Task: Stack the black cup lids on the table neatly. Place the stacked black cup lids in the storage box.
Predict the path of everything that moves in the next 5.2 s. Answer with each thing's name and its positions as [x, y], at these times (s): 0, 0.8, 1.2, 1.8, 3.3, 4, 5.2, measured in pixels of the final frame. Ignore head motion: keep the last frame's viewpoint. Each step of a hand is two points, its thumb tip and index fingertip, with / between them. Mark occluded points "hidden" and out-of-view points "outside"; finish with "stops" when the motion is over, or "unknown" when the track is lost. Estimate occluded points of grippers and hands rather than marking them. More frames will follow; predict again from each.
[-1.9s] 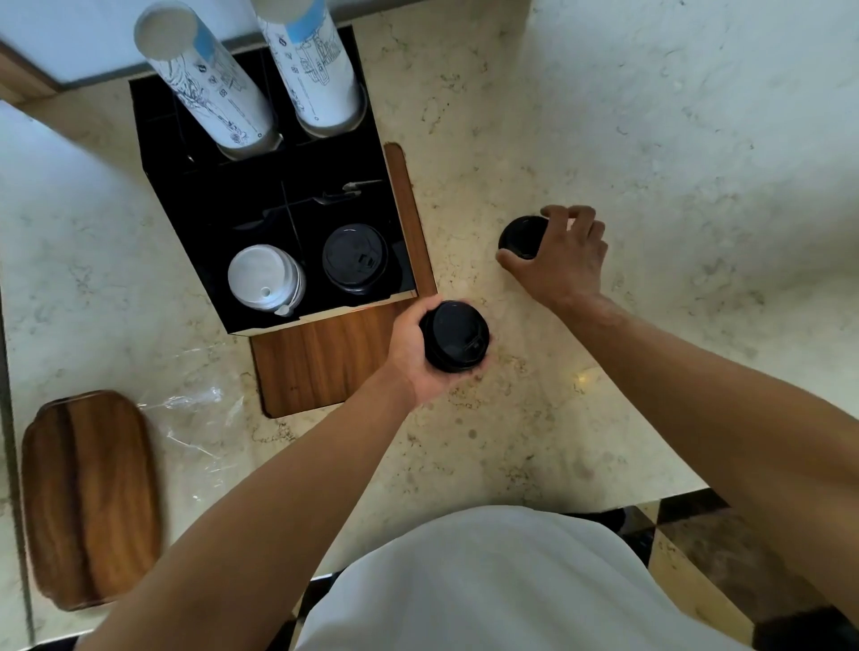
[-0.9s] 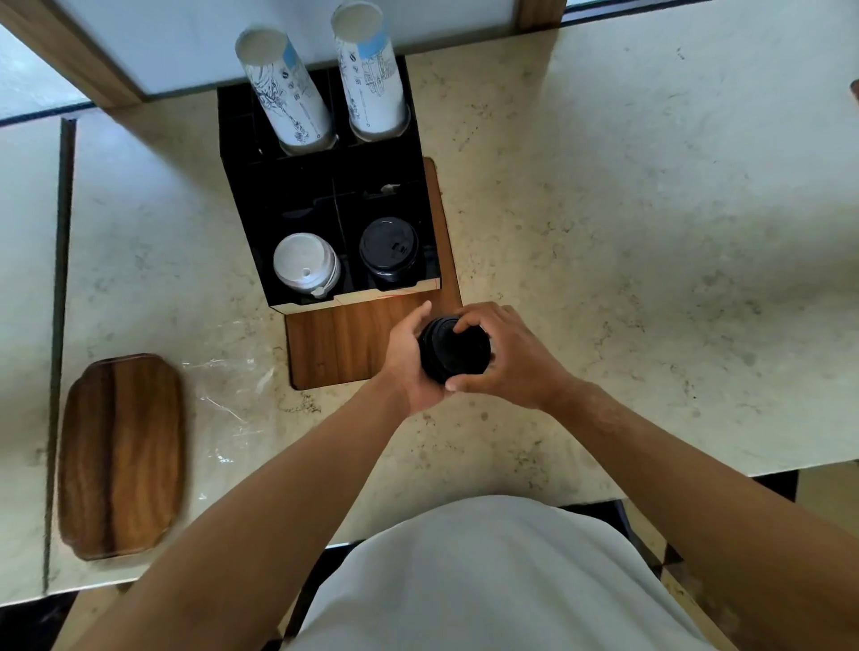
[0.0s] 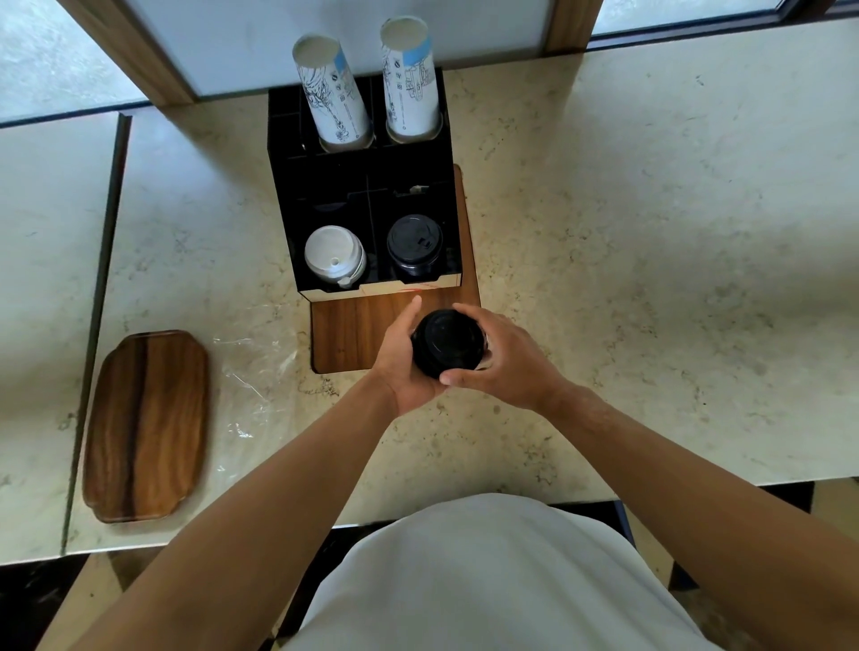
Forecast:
stack of black cup lids: [447, 346] [454, 349] [453, 353] [447, 341] [411, 235] stops
black cup lid: [450, 341] [457, 342] [461, 347] [450, 336] [411, 229] stops
left hand: [430, 300]/[472, 325] [439, 313]/[482, 326] [449, 316]/[486, 333] [446, 324]/[454, 320] [397, 237]/[391, 255] [401, 237]/[395, 266] [402, 268]/[372, 247]
right hand: [439, 377]/[453, 308] [444, 375]/[464, 315] [453, 373]/[461, 325] [434, 369]/[454, 307] [425, 210]/[433, 219] [431, 228]/[433, 225] [438, 262]/[457, 218]

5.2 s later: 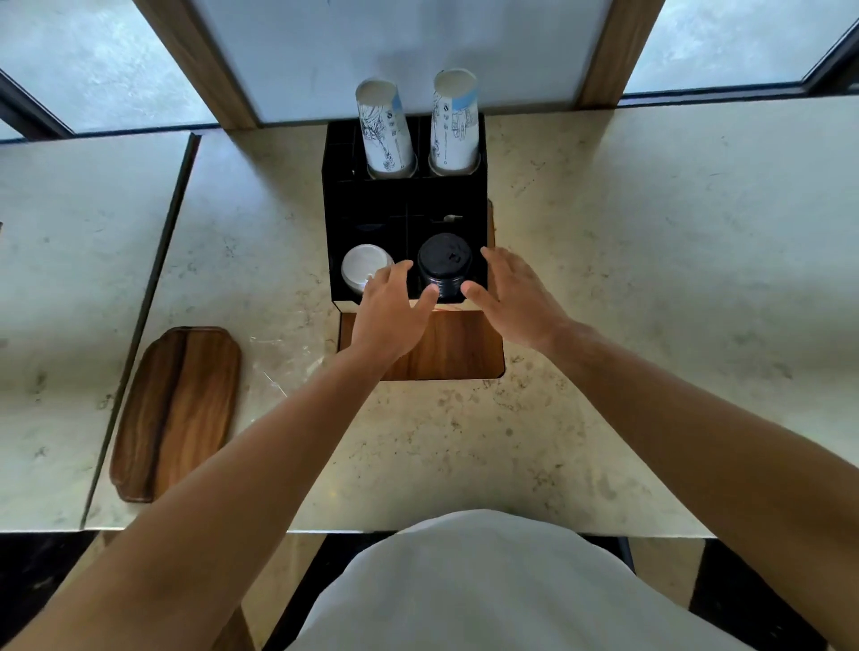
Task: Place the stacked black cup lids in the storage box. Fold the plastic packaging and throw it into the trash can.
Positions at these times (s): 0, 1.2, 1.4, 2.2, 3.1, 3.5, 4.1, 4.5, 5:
clear plastic packaging: [286, 368] [286, 368] [312, 417] [344, 414] [459, 480] [450, 526] [437, 449] [438, 456] [434, 468]
left hand: [433, 286]/[406, 265] [240, 419]/[226, 405] [240, 423]/[233, 408] [272, 416]/[275, 416] [385, 485]/[402, 484] [406, 550]/[415, 527] [369, 491]/[392, 496] [389, 513]/[397, 495] [368, 509]/[390, 502]
right hand: [467, 282]/[488, 245] [306, 425]/[320, 405] [305, 423]/[308, 425] [333, 402]/[332, 404] [469, 488]/[469, 479] [424, 541]/[414, 460] [435, 495]/[436, 484] [438, 498]/[437, 493] [458, 496]/[447, 504]

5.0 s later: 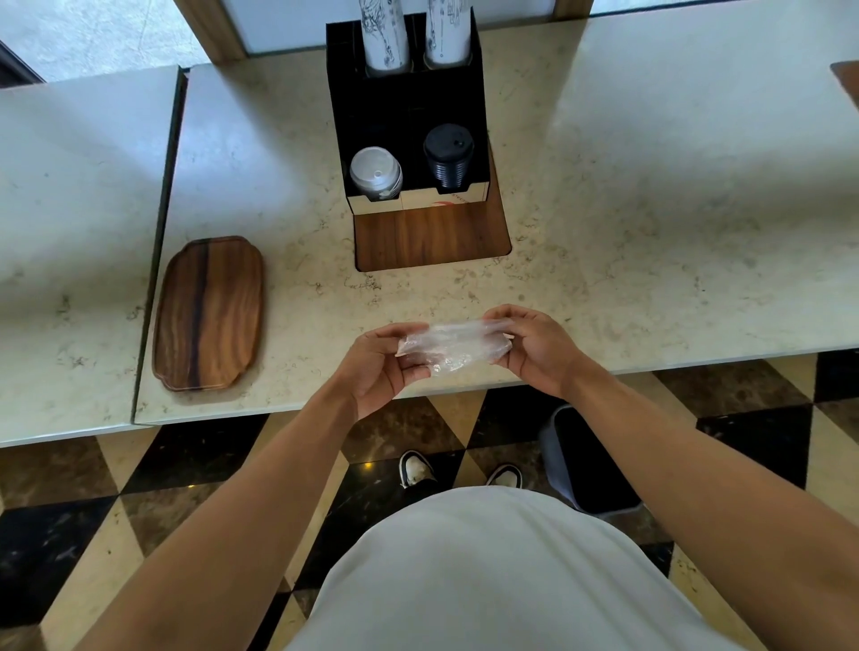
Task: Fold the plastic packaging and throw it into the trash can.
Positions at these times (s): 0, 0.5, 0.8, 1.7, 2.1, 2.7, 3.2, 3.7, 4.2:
clear plastic packaging: [455, 345] [459, 374] [460, 347] [501, 342] [537, 371] [616, 391] [653, 455] [610, 467] [581, 457]
left hand: [408, 350]/[430, 335] [457, 368]/[458, 360] [456, 347]/[449, 343] [473, 341]/[486, 332] [529, 348]/[523, 357] [624, 396]/[612, 369] [642, 435]/[644, 433] [602, 450]/[608, 451] [587, 442]/[579, 440]
right hand: [488, 327]/[480, 326] [474, 358]/[458, 312] [472, 325]/[470, 332] [511, 342]/[496, 328] [558, 330]/[531, 343] [630, 393]/[622, 376] [660, 458]/[662, 458] [608, 483]/[619, 476] [588, 462]/[585, 463]

